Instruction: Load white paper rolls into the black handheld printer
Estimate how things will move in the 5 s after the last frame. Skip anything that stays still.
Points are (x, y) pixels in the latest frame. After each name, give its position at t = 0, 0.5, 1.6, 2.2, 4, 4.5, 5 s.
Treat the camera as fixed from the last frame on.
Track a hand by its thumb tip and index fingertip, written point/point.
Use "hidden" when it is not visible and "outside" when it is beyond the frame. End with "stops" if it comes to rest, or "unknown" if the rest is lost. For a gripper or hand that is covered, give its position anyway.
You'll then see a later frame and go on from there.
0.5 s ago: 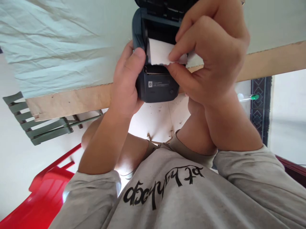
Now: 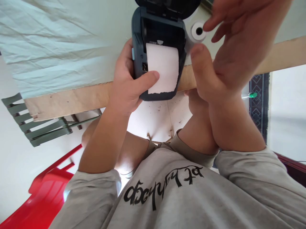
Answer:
black handheld printer: (159, 54) hidden (161, 56) (158, 62) hidden hidden (155, 57)
thin white paper roll with wide core: (163, 64) hidden (162, 86) (158, 87) hidden hidden hidden
right hand: (200, 37)/(214, 9) (200, 35)/(206, 4) (184, 65)/(175, 39) (179, 73)/(169, 51) unknown

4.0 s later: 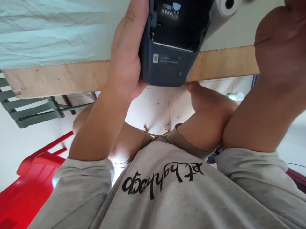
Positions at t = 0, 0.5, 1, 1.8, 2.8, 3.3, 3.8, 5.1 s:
black handheld printer: hidden hidden (171, 29) (170, 30) (173, 30) (173, 27) (174, 23) (182, 24)
thick white paper roll with narrow core: (222, 14) (222, 14) (222, 14) (239, 18) (233, 25) (253, 1) (183, 20) (175, 68)

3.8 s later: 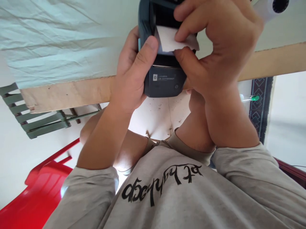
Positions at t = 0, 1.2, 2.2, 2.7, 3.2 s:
black handheld printer: (164, 50) (171, 48) (171, 53) (170, 60) (170, 63)
thick white paper roll with narrow core: (175, 39) (169, 78) (169, 77) (171, 69) (179, 63)
left hand: (154, 35)/(160, 33) (165, 91)/(161, 30) (155, 68)/(154, 29) (163, 68)/(162, 39) (170, 57)/(163, 38)
right hand: (186, 47)/(176, 43) (199, 33)/(193, 2) (188, 55)/(185, 2) (194, 52)/(189, 13) (194, 50)/(194, 13)

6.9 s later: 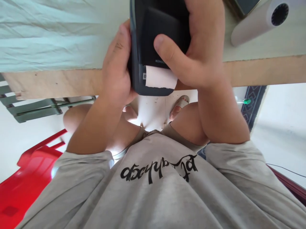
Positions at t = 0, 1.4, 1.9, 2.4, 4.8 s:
black handheld printer: (158, 45) (159, 46) (157, 51) (152, 47) (161, 45)
thin white paper roll with wide core: (261, 24) (261, 24) (261, 24) (261, 24) outside
thick white paper roll with narrow core: (161, 78) (166, 50) hidden (206, 14) (207, 9)
left hand: (121, 26)/(155, 13) (139, 28)/(152, 16) (128, 17)/(158, 26) (115, 7)/(166, 18) (134, 17)/(152, 15)
right hand: (170, 34)/outside (166, 44)/(163, 21) (201, 32)/outside (189, 38)/(198, 10) outside

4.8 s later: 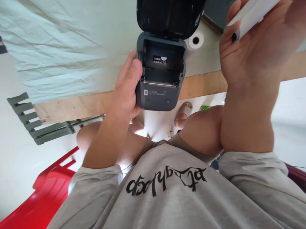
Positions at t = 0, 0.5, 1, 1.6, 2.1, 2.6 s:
black handheld printer: (161, 69) (162, 69) (162, 69) (162, 69) (165, 69) (168, 70)
thin white paper roll with wide core: (253, 15) (245, 19) (213, 43) (169, 75) (167, 80) (168, 101)
left hand: (139, 54)/(151, 50) (141, 56)/(157, 49) (147, 58)/(157, 51) (150, 58)/(154, 46) (165, 93)/(155, 52) (157, 88)/(155, 56)
right hand: outside (266, 3)/outside unknown

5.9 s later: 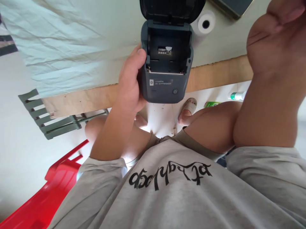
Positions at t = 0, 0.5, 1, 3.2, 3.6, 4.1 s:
thick white paper roll with narrow core: (203, 27) (203, 27) (203, 27) (199, 32) (185, 35) (177, 58)
left hand: (144, 46)/(162, 47) (146, 44)/(165, 46) (144, 44)/(165, 52) (154, 46)/(165, 44) (156, 46)/(175, 46) (159, 48)/(174, 50)

